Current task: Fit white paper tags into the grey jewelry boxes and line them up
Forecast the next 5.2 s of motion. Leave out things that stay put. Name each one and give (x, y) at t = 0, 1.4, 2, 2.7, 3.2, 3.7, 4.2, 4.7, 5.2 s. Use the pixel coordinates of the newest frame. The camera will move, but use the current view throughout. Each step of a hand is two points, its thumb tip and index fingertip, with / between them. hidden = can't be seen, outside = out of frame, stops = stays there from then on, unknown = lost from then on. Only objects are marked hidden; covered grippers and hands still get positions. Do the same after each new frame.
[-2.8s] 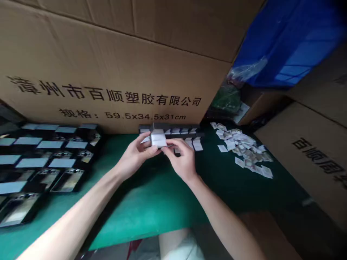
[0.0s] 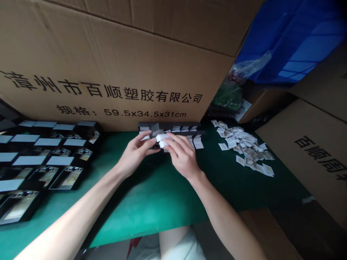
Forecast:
grey jewelry box with white insert: (160, 137) (159, 135) (160, 136) (160, 137) (159, 137) (157, 140) (154, 144) (155, 142) (160, 142)
left hand: (156, 138)/(154, 133) (162, 150)/(156, 131) (158, 147)/(157, 131) (156, 140)/(160, 133) (158, 140)/(161, 136) (154, 135)/(158, 138) (153, 135)/(155, 140) (153, 136)/(156, 134) (154, 137)/(156, 134)
right hand: (167, 146)/(161, 141) (166, 147)/(163, 143) (166, 148)/(162, 145) (163, 149)/(161, 146) (161, 150)/(161, 151) (162, 152)/(157, 153) (160, 155)/(155, 156) (158, 152)/(157, 148) (161, 151)/(160, 143)

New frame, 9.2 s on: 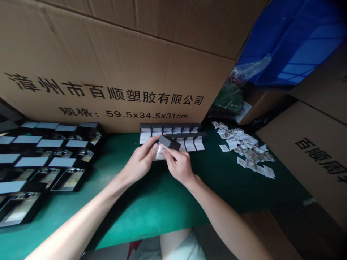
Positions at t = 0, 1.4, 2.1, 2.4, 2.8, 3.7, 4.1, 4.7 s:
right hand: (163, 153)/(158, 146) (162, 154)/(157, 151) (162, 154)/(158, 153) (162, 154)/(159, 152) (162, 155)/(156, 151) (162, 155)/(157, 150) (162, 154)/(158, 153) (160, 155)/(156, 155)

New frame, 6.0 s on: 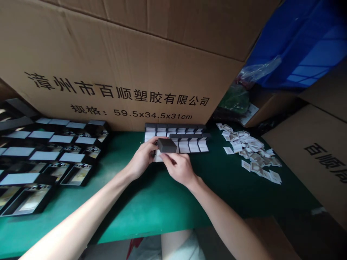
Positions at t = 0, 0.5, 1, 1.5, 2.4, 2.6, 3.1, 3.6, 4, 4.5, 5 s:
grey jewelry box with white insert: (165, 149) (161, 149) (161, 147) (165, 147) (168, 143) stops
left hand: (160, 148)/(167, 139) (157, 150)/(162, 143) (157, 146)/(162, 140) (161, 148)/(163, 142) (161, 149)/(164, 139) (161, 149)/(163, 139) (162, 148)/(166, 139) (159, 149)/(165, 142) (158, 153)/(166, 138) (160, 154)/(168, 136) (165, 156)/(168, 137)
right hand: (163, 156)/(159, 154) (163, 157)/(161, 152) (163, 158)/(159, 149) (164, 157)/(160, 152) (167, 155)/(160, 147) (167, 154)/(160, 147) (167, 152)/(161, 145) (167, 152)/(162, 147) stops

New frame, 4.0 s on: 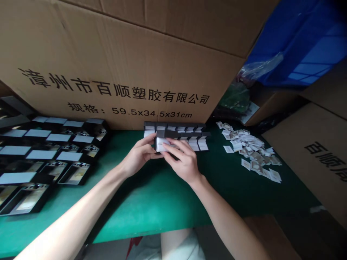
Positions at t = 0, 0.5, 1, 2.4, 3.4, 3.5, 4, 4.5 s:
left hand: (157, 152)/(165, 136) (159, 153)/(167, 135) (163, 155)/(167, 135) (162, 144)/(165, 136) (162, 138)/(163, 136) (161, 138)/(163, 136) (164, 141)/(167, 133) (170, 150)/(169, 133)
right hand: (166, 150)/(160, 146) (166, 152)/(159, 147) (166, 152)/(160, 148) (166, 146)/(168, 145) (165, 146)/(169, 146) (165, 146)/(169, 146) (169, 143)/(170, 144) (169, 145)/(170, 145)

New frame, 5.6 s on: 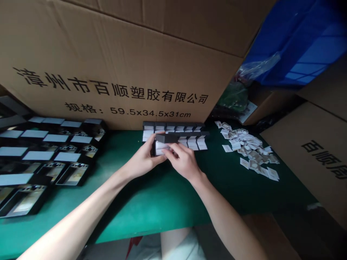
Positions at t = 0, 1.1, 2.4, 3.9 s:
grey jewelry box with white insert: (164, 144) (156, 141) (165, 145) (162, 146)
left hand: (170, 153)/(167, 135) (155, 138)/(160, 134) (163, 143)/(165, 137) (166, 140)/(164, 143)

